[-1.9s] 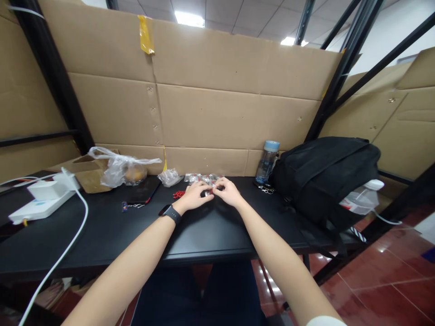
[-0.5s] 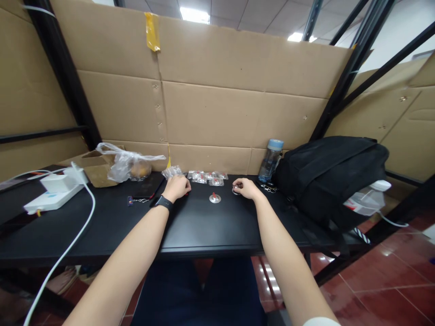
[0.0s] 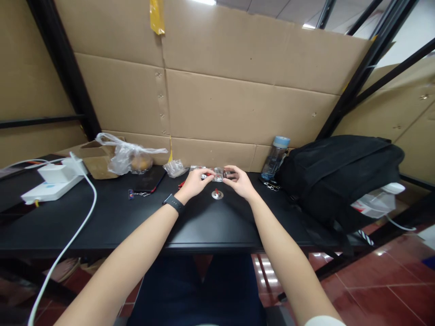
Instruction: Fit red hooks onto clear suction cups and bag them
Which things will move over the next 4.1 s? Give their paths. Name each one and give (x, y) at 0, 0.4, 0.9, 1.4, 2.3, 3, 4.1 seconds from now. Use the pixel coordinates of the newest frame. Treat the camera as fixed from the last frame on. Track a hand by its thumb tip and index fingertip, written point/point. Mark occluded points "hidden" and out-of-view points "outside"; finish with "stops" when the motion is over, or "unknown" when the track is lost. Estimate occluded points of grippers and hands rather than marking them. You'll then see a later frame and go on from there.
clear suction cup: (226, 175) (222, 176) (222, 178) (221, 180) (219, 187) (220, 186) (218, 194)
small red hook: (209, 175) (214, 176) (215, 177) (218, 178) (217, 186) (218, 185) (219, 190)
left hand: (214, 177)/(216, 177) (216, 179)/(217, 178) (216, 179)/(217, 179) (218, 178)/(218, 178) (218, 191)/(218, 188) (218, 190)/(218, 189) (210, 189)/(210, 191)
right hand: (223, 181)/(224, 169) (220, 184)/(222, 169) (218, 185)/(221, 177) (220, 181)/(219, 179) (219, 189)/(219, 189) (220, 185)/(219, 186) (221, 194)/(219, 195)

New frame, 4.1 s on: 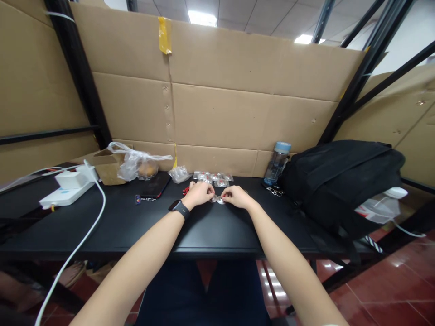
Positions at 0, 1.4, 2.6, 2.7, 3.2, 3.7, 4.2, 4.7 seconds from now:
clear suction cup with red hook: (215, 198) (208, 181) (226, 187) (226, 187) (230, 185) (231, 185) (233, 187) (235, 194)
clear suction cup: (221, 200) (233, 184) (227, 188) (228, 188) (232, 186) (232, 186) (235, 188) (236, 195)
small red hook: (222, 197) (232, 181) (225, 187) (226, 187) (230, 186) (230, 186) (233, 188) (234, 194)
small clear plastic bag: hidden hidden hidden (183, 174) (181, 173) (195, 172) (219, 196) (219, 194)
left hand: (213, 196)/(213, 197) (213, 183)/(213, 185) (193, 177)/(194, 175) (184, 176)/(184, 174) (183, 177)/(181, 177) (197, 175)/(198, 176) (215, 209)/(220, 205) (217, 211)/(225, 205)
right hand: (224, 200)/(222, 201) (230, 179)/(231, 181) (220, 194)/(220, 183) (221, 193)/(221, 182) (224, 191)/(225, 180) (225, 190)/(226, 179) (227, 193)/(228, 184) (229, 203)/(230, 198)

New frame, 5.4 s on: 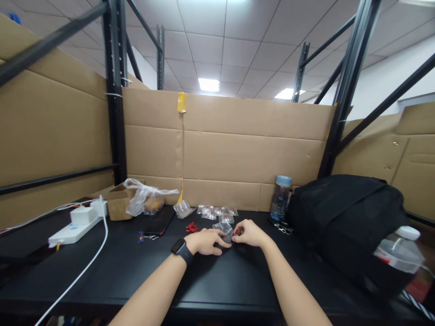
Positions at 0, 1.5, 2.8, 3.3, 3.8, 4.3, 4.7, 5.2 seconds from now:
right hand: (234, 240)/(235, 237) (231, 242)/(229, 236) (226, 240)/(224, 232) (227, 241)/(228, 237) (236, 246)/(232, 239) (234, 246)/(231, 242) (233, 243)/(229, 240) (229, 247)/(227, 240)

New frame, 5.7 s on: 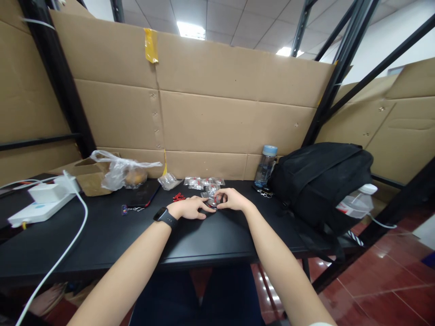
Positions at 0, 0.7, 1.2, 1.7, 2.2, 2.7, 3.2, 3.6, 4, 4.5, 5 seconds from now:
left hand: (204, 218)/(214, 212) (203, 219)/(213, 212) (203, 219)/(213, 212) (203, 216)/(213, 209) (209, 202)/(210, 201) (205, 188)/(205, 189) (208, 197)/(207, 196) (206, 192)/(204, 193) (206, 191)/(204, 183) (206, 199)/(207, 191) (208, 201)/(208, 197)
right hand: (217, 209)/(214, 200) (215, 204)/(213, 198) (214, 198)/(212, 188) (216, 196)/(215, 192) (220, 206)/(218, 201) (217, 192)/(220, 191) (215, 196)/(219, 193) (217, 192)/(220, 191) (218, 192)/(221, 187) (218, 197)/(216, 192) (220, 197)/(217, 197)

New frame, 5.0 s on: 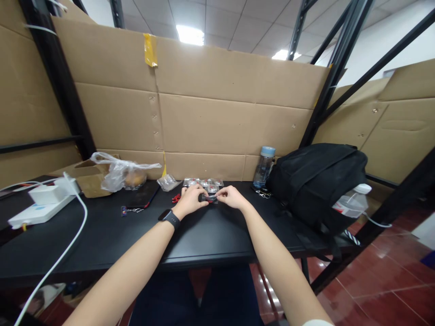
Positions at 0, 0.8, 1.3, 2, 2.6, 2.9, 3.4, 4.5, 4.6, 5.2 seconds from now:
small clear plastic bag: (211, 197) (210, 192) (210, 197) (208, 192) (202, 190) stops
clear suction cup: hidden hidden hidden (234, 198) (232, 196) (231, 195) (230, 191) (210, 187) stops
small red hook: hidden hidden hidden hidden (176, 198) (179, 198) (180, 194) (204, 187) stops
left hand: (207, 202)/(207, 198) (206, 194)/(203, 187) (206, 203)/(206, 198) (208, 207)/(209, 198) (177, 194)/(177, 193) (179, 199)/(179, 198) (181, 194)/(181, 195) (205, 189)/(206, 189) stops
right hand: (218, 198)/(215, 198) (213, 195)/(215, 194) (214, 201)/(216, 200) (211, 195)/(210, 193) (231, 204)/(229, 192) (231, 203)/(228, 196) (228, 198)/(227, 190) (207, 196)/(210, 183) (208, 196)/(211, 185) (208, 191)/(209, 193)

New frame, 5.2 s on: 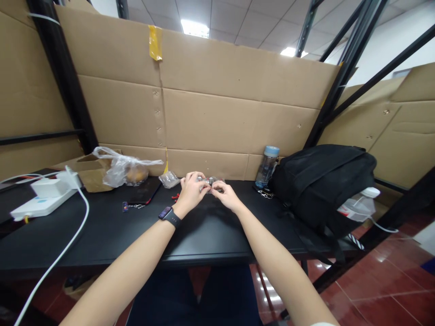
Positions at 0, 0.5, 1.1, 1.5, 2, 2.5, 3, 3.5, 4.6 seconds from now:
clear suction cup: (211, 186) (211, 197) (211, 205) stops
small red hook: (209, 186) (212, 190) (212, 202) stops
clear suction cup: hidden hidden hidden (231, 197) (232, 196) (230, 191) (213, 184) (213, 186) (211, 190)
small red hook: hidden hidden hidden (179, 198) (181, 197) (185, 191) (204, 184) (209, 185) (211, 185)
left hand: (209, 188)/(209, 189) (210, 189)/(211, 188) (195, 193)/(197, 194) (174, 196)/(176, 194) (183, 195)/(183, 194) (185, 190)/(186, 192) (205, 186)/(206, 185) (207, 185)/(209, 186) (209, 184)/(212, 182)
right hand: (210, 190)/(210, 192) (213, 195)/(212, 196) (213, 200)/(213, 201) (231, 202)/(227, 194) (232, 202)/(229, 195) (228, 196)/(226, 190) (213, 192)/(214, 181) (210, 194)/(213, 182) (212, 190)/(213, 192)

